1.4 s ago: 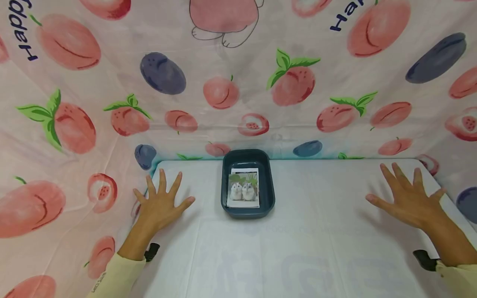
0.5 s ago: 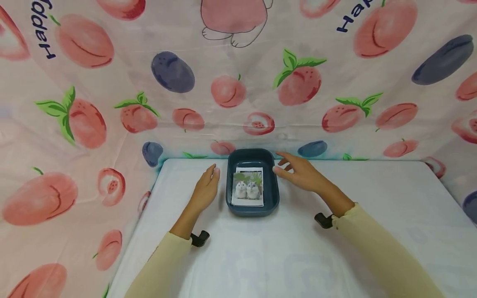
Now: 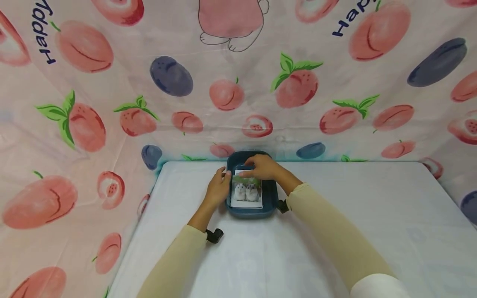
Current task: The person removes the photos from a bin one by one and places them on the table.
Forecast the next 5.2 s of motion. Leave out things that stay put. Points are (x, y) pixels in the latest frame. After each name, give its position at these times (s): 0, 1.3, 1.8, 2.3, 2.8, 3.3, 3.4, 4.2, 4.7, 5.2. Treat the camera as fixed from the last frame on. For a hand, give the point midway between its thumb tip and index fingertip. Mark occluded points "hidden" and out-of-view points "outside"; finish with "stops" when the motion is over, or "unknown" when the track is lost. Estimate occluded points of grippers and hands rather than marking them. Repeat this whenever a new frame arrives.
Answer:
photo of two white hamsters: (247, 190) (250, 191) (290, 171) (293, 183) (292, 182) (289, 174) stops
photo of tabby cat with pink ball: hidden hidden (247, 192) (247, 192) (247, 192) (247, 192) (247, 192) (251, 194) (250, 193) (261, 169)
right hand: (244, 170) (253, 176) (297, 157) (299, 169) (298, 167) (252, 160) (246, 164) (244, 183) (250, 180) (269, 156)

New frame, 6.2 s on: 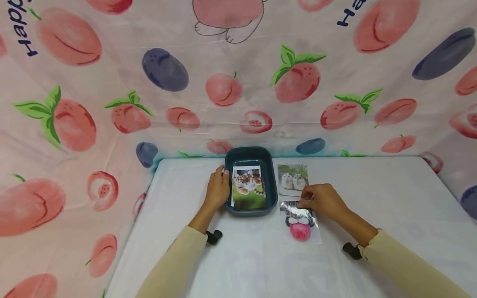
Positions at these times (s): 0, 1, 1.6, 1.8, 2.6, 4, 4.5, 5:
tiger cub photo: (248, 190) (249, 190) (248, 189) (248, 188) (319, 191) (337, 233) stops
right hand: (300, 202) (238, 171) (242, 181) (244, 178) (311, 174) (301, 186) (243, 168) (241, 181)

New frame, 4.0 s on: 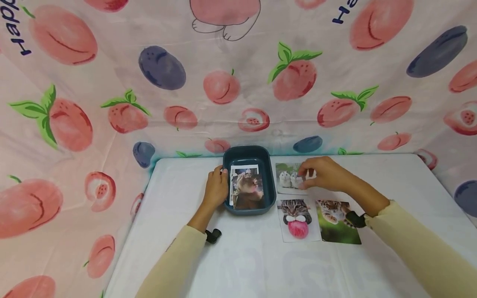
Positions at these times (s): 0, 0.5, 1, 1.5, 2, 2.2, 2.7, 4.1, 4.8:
dark brown animal photo: (248, 190) (248, 190) (249, 191) (251, 187) (314, 168) (329, 171) (328, 180) stops
fluffy white dog photo: hidden hidden hidden hidden (245, 185) (245, 185) (245, 185) (244, 186) (248, 176)
right hand: (299, 183) (241, 166) (239, 179) (244, 168) (309, 149) (324, 154) (320, 165) (237, 170) (244, 163)

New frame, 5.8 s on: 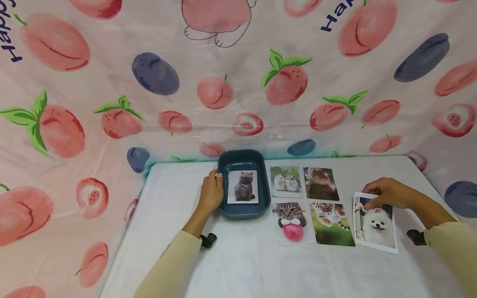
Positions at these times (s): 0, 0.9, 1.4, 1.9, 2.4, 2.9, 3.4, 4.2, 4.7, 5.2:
fluffy white dog photo: (375, 222) (357, 218) stops
dark gray cat photo: (243, 187) (243, 187) (243, 187) (240, 195) (241, 189) (271, 161) (354, 167) (352, 177) stops
right hand: (362, 203) (290, 164) (235, 169) (235, 181) (238, 176) (271, 149) (344, 154) (325, 153) (244, 167) (235, 184)

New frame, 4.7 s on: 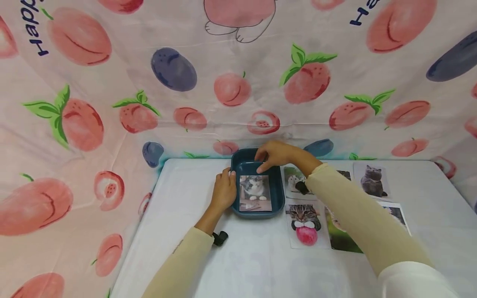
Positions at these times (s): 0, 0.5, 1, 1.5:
gray and white kitten photo: (255, 193) (253, 197) (255, 194) (344, 165)
right hand: (258, 166) (248, 183) (253, 179) (342, 147)

